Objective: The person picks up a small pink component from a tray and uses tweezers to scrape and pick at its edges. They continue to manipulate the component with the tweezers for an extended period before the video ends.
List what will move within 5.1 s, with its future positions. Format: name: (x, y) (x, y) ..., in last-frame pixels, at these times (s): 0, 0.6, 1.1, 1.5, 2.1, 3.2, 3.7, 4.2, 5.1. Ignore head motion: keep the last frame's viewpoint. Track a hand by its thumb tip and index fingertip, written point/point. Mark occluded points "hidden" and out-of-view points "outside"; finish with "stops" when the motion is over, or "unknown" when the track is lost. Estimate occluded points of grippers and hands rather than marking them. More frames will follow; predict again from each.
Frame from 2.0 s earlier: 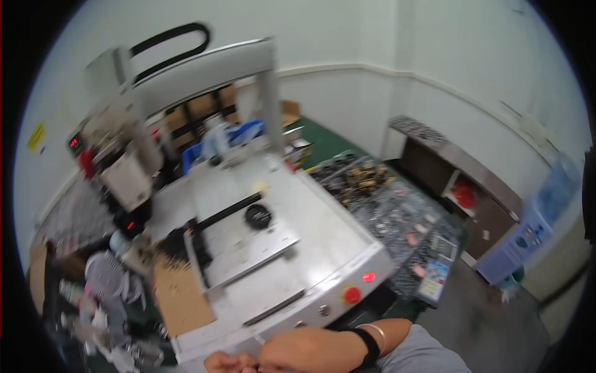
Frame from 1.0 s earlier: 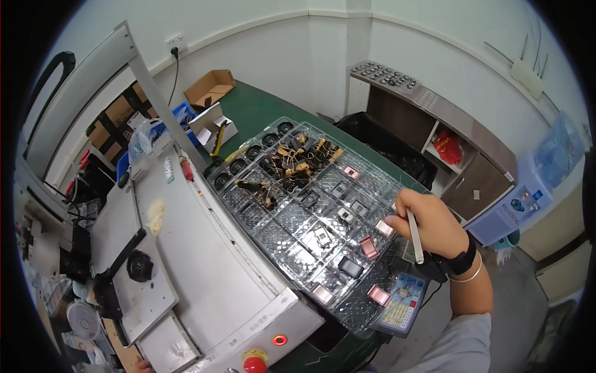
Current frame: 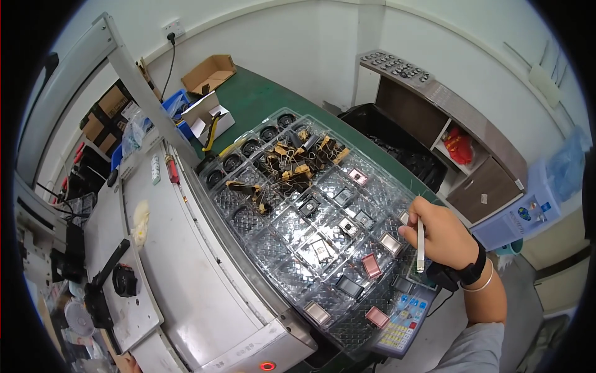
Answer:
metal tweezers: (420, 244) (393, 246) (394, 261) (387, 314) (434, 310) hidden hidden outside outside
small pink rectangular component: (371, 266) (371, 266) (371, 266) (370, 260) (370, 264) hidden hidden (223, 356) outside
left hand: outside/(135, 363) outside/(136, 366) outside/(130, 367) outside/(130, 366) outside/(129, 364) outside outside outside outside
right hand: (404, 233)/(418, 221) (381, 228)/(392, 220) (379, 244)/(393, 235) (371, 293)/(385, 285) (431, 285)/(437, 282) outside unknown

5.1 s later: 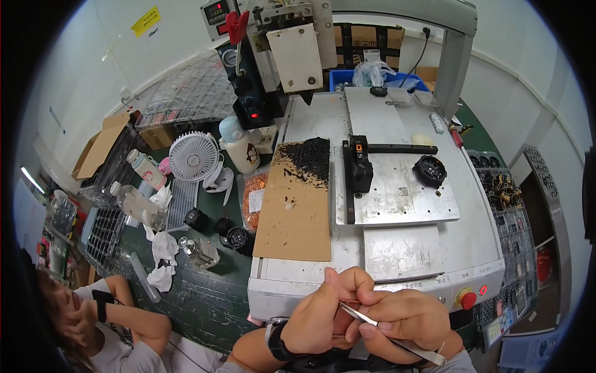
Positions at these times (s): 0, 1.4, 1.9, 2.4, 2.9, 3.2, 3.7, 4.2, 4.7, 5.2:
metal tweezers: (391, 335) (409, 329) (427, 318) (434, 331) (430, 327) (432, 327) (436, 326) stops
small pink rectangular component: (345, 318) (354, 285) (351, 305) (357, 311) (353, 317) (353, 320) (355, 322) (355, 321) (355, 318) (355, 316)
left hand: (323, 260)/(369, 296) (330, 292)/(365, 285) (375, 346)/(342, 275) (380, 342)/(325, 263) (363, 345)/(310, 257) (375, 353)/(323, 251) (370, 351)/(312, 255) (377, 352)/(326, 249) (373, 344)/(331, 251) (375, 341)/(331, 255)
right hand: (357, 330)/(379, 327) outside/(393, 338) (414, 333)/(407, 301) (398, 325)/(424, 319) (394, 326)/(420, 322) (397, 327)/(424, 322) (399, 317)/(411, 319) (435, 305)/(412, 310) (398, 322)/(415, 315) (394, 327)/(414, 318)

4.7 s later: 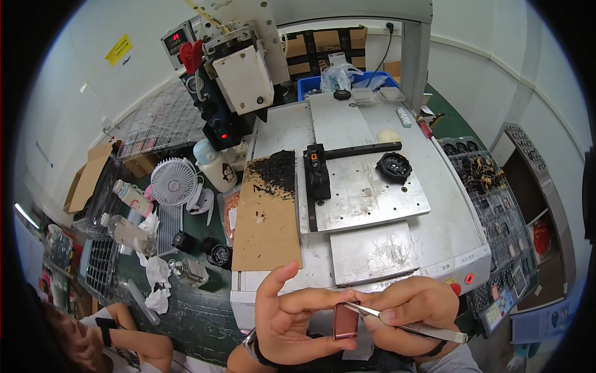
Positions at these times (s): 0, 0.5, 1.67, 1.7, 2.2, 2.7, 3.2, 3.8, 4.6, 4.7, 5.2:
metal tweezers: (406, 324) (411, 324) (413, 325) (413, 325) (409, 324) (370, 354) (354, 341) (371, 347) (370, 319) (371, 319) (325, 297)
left hand: (350, 345)/(289, 260) (352, 342)/(290, 264) (344, 350)/(272, 259) (344, 350)/(272, 258) (347, 348)/(275, 250) (349, 342)/(273, 261) (345, 331)/(274, 290) (350, 352)/(306, 284) (275, 293)/(280, 266) (279, 292)/(284, 266) (284, 303)/(290, 284)
right hand: (369, 322)/(381, 316) (366, 327)/(382, 318) (371, 326)/(394, 323) (371, 326)/(393, 323) (365, 336)/(381, 322) (361, 309)/(351, 301) (364, 314)/(359, 291) (358, 310)/(360, 300) (349, 336)/(345, 317) (349, 352)/(345, 312) (358, 285)/(325, 291)

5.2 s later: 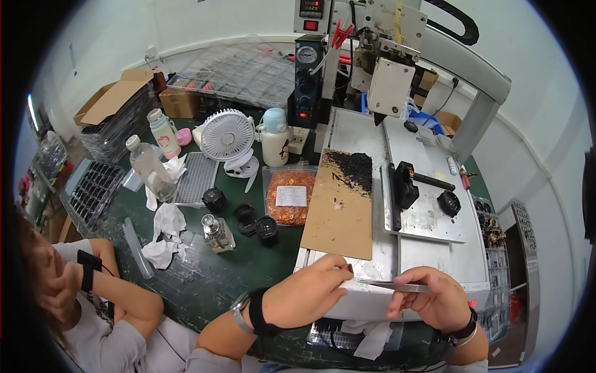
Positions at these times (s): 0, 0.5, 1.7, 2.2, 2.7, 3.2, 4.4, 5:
metal tweezers: (396, 286) (395, 267) (360, 275) (359, 276) (358, 276) (358, 277) (358, 277) (354, 274)
left hand: (338, 290)/(350, 273) (334, 299)/(341, 269) (345, 321)/(340, 281) (343, 328)/(337, 286) (340, 324)/(337, 282) stops
right hand: (431, 277)/(393, 282) (407, 295)/(390, 272) (381, 295)/(372, 268) (381, 294)/(372, 271) (378, 293)/(371, 270) (379, 293)/(373, 273) (376, 296)/(371, 275) (373, 294)/(368, 274)

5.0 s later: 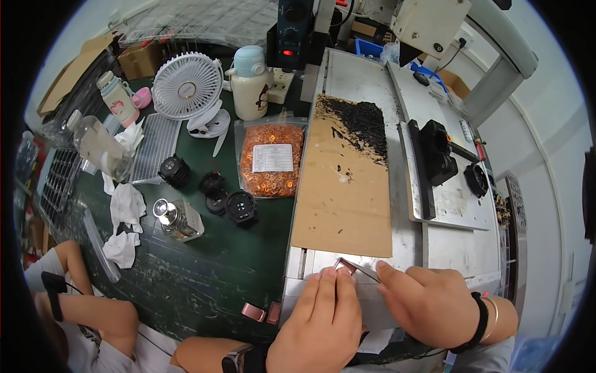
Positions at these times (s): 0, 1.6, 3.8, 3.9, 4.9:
metal tweezers: (365, 271) hidden (359, 274) (359, 274) (355, 292)
small pink rectangular component: (345, 268) hidden (332, 282) (332, 282) (326, 284)
left hand: (353, 334)/(347, 285) (383, 290)/(370, 276) (347, 330)/(339, 318) (347, 330)/(340, 318) (337, 349)/(328, 325)
right hand: (390, 297)/(386, 273) (376, 237)/(370, 227) (404, 297)/(374, 271) (404, 296)/(374, 269) (404, 308)/(372, 288)

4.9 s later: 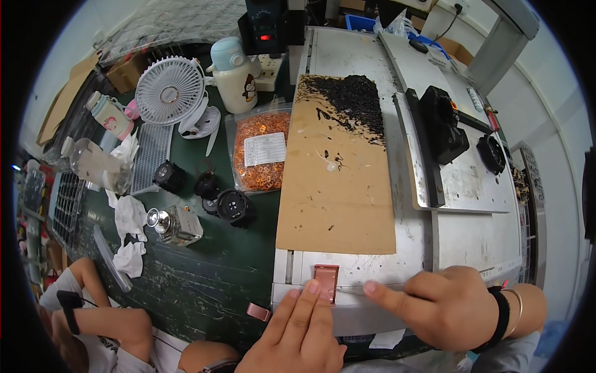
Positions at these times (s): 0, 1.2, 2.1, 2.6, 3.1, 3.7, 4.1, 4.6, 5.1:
metal tweezers: (356, 292) (353, 306) (358, 298) (343, 291) (344, 285) (342, 289) (363, 295) (357, 298) (346, 290)
small pink rectangular component: (325, 283) (323, 283) (315, 284) (312, 283) (315, 283) (318, 284) (316, 277) stops
left hand: (338, 353)/(326, 329) (333, 352)/(313, 341) (347, 353)/(333, 331) (346, 355)/(324, 336) (352, 360)/(322, 343) (349, 355)/(317, 345) (356, 352)/(328, 324) (358, 352)/(328, 324) (359, 354)/(332, 320)
right hand: (412, 308)/(372, 290) (404, 324)/(368, 303) (408, 327)/(382, 306) (386, 340)/(359, 296) (383, 342)/(358, 287) (382, 334)/(357, 285) (379, 319)/(375, 299) (374, 319)/(383, 300) (363, 313)/(371, 293)

